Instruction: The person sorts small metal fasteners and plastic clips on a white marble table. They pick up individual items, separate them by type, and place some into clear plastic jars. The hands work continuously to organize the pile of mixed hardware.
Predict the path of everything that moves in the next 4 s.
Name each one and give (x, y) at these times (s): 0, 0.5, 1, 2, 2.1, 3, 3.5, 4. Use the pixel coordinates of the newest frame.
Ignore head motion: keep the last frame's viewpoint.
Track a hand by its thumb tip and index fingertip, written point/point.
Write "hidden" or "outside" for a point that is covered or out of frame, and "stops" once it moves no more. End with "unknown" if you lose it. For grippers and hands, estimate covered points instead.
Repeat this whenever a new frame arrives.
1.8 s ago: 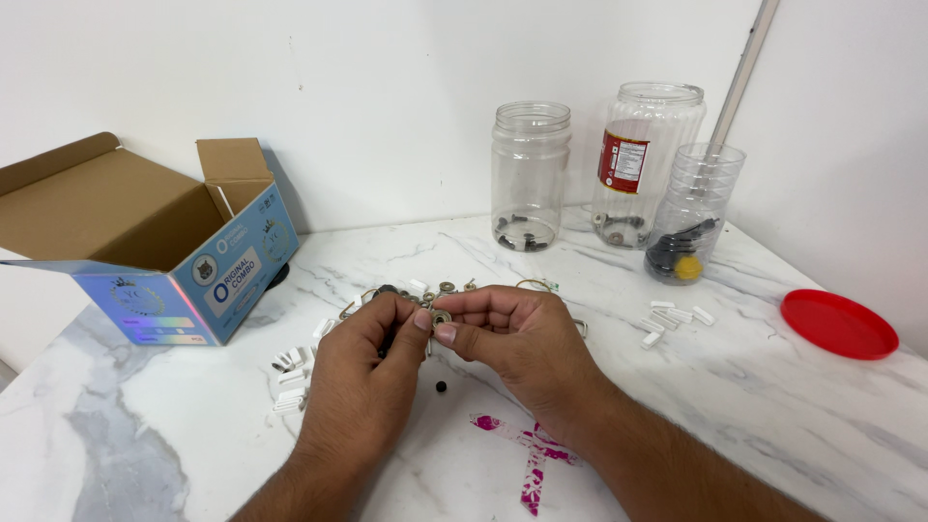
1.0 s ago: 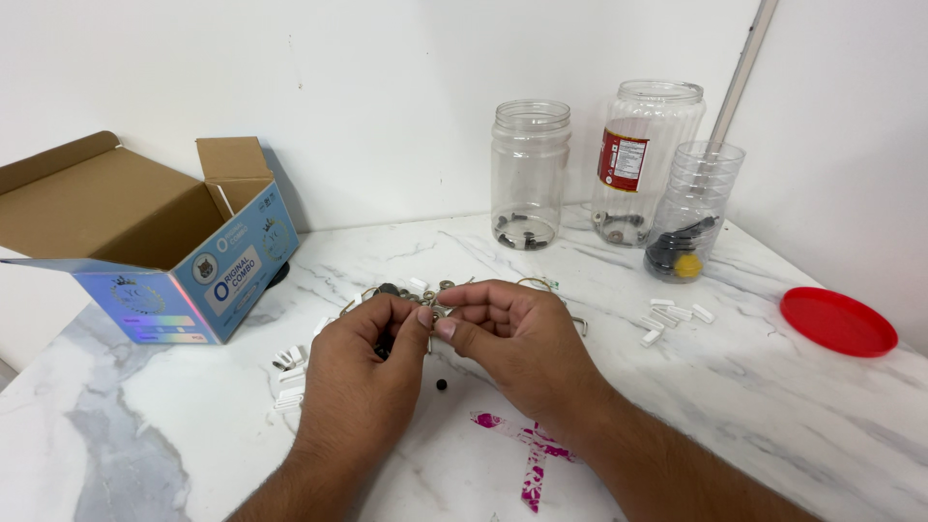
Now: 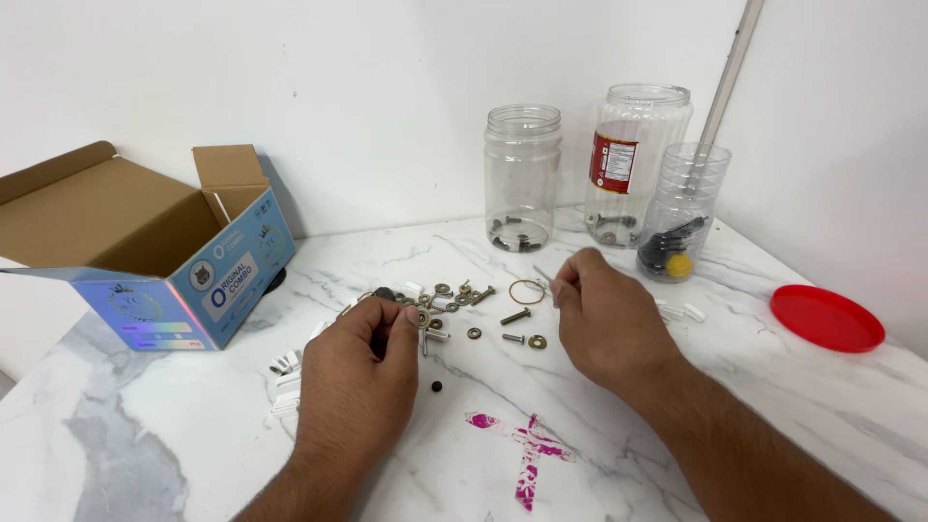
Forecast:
thin metal hex key: (544, 277) (440, 328) (445, 334) (461, 324) (461, 324) (476, 322) (484, 325) (468, 317)
small stack of metal washers: (422, 318) (435, 321) (442, 324) (462, 326) (462, 326) (460, 323) (465, 326) (493, 310)
left hand: (418, 307)/(416, 341) (428, 311)/(421, 331) (433, 319)/(427, 329) (451, 334)/(452, 322) (451, 336)/(452, 324) (449, 333)/(449, 327) (450, 339)/(451, 325) (448, 326)/(443, 322)
right hand: (555, 285)/(566, 289) (449, 340)/(445, 337) (455, 333)/(450, 319) (474, 326)/(467, 319) (473, 326)/(465, 317) (466, 340)/(455, 316) (463, 347)/(454, 316) (482, 324)/(480, 304)

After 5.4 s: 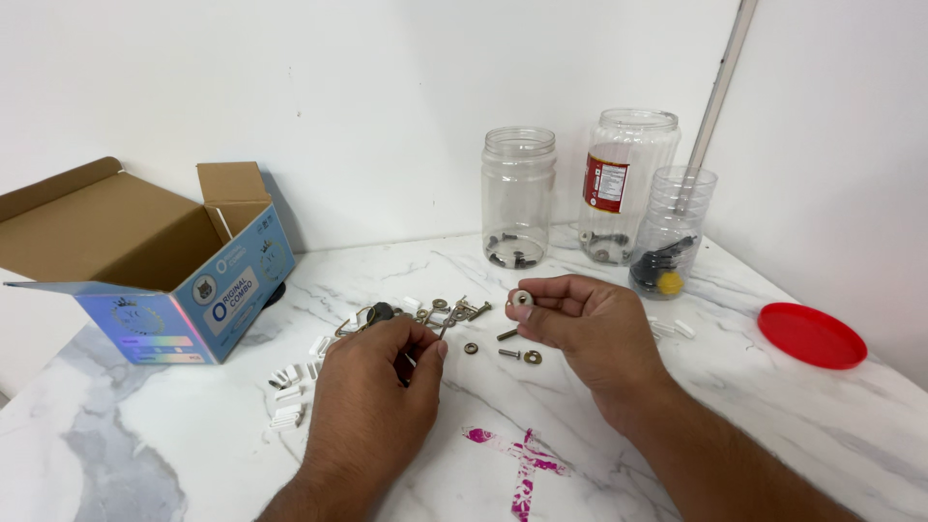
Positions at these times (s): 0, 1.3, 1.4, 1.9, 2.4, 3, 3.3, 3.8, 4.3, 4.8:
small stack of metal washers: (521, 300) (645, 108) (644, 109) (657, 111) (661, 103) (662, 112) (663, 110) (651, 102) hidden hidden
left hand: (444, 344)/(433, 349) (439, 357)/(423, 363) (440, 357)/(425, 363) (441, 356)/(428, 365) (442, 355)/(428, 366) (442, 357)/(429, 368) (443, 358)/(430, 367) (445, 356)/(428, 366) (439, 355)/(427, 357) (434, 352)/(427, 344)
right hand: (516, 312)/(519, 289) (645, 120)/(651, 114) (644, 123)/(650, 117) (659, 116)/(664, 110) (670, 102)/(675, 98) (672, 103)/(669, 94) (677, 96)/(668, 81) (657, 96)/(656, 87) (614, 132)/(612, 126) (475, 344)/(468, 330)

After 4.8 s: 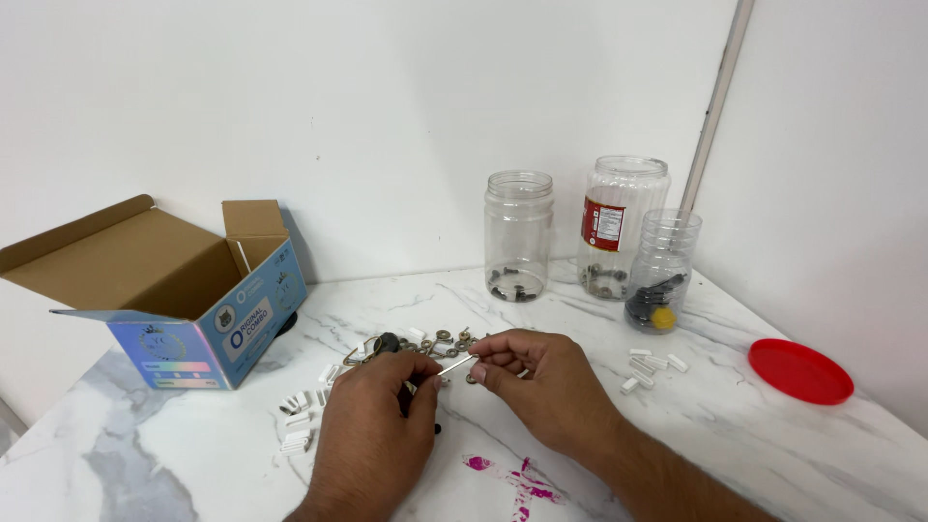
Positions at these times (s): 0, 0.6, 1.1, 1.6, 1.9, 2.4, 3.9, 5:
thin metal hex key: (457, 365) (535, 328) (574, 359) (578, 351) stops
left hand: (439, 379)/(432, 371) (441, 378)/(434, 371) (445, 376)/(434, 374) (446, 375)/(433, 375) (445, 376)/(436, 372) (447, 374)/(436, 375) (471, 390)/(455, 392) (450, 390)/(459, 351)
right hand: (477, 372)/(471, 359) (551, 328)/(548, 326) (577, 342)/(580, 342) (638, 324)/(629, 322) (545, 379)/(553, 371) (673, 261)/(628, 278) (492, 363)/(483, 361) (461, 402)/(470, 371)

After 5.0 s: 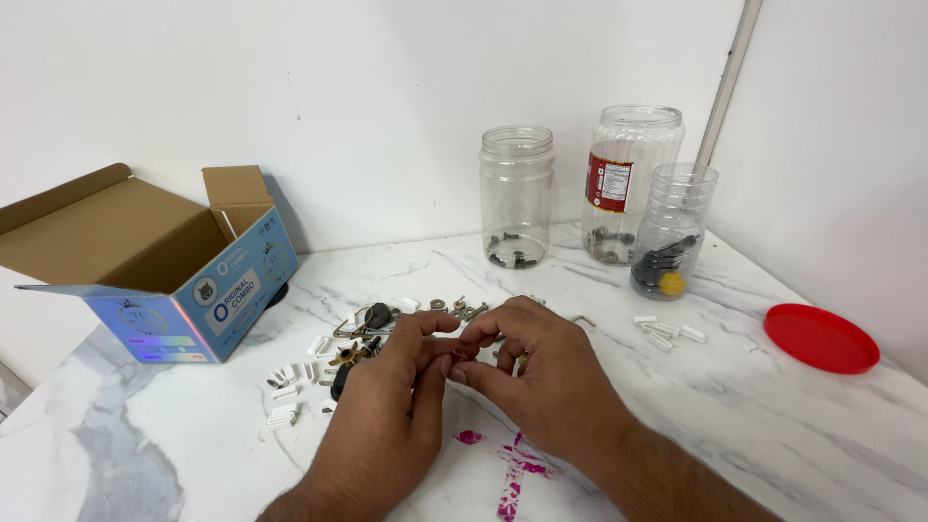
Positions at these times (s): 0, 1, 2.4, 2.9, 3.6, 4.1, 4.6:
pink tape scrap: hidden hidden hidden (282, 330) (243, 422) (227, 414) outside
left hand: (440, 366)/(449, 325) (452, 367)/(445, 336) (390, 314)/(391, 342) (258, 324)/(286, 354) (157, 377)/(164, 371) (151, 359)/(203, 370) (207, 361)/(223, 383)
right hand: (452, 378)/(462, 346) (465, 360)/(463, 356) (484, 348)/(480, 342) (488, 357)/(481, 349) (486, 353)/(487, 351) (489, 360)/(492, 357) (489, 360)/(492, 359)

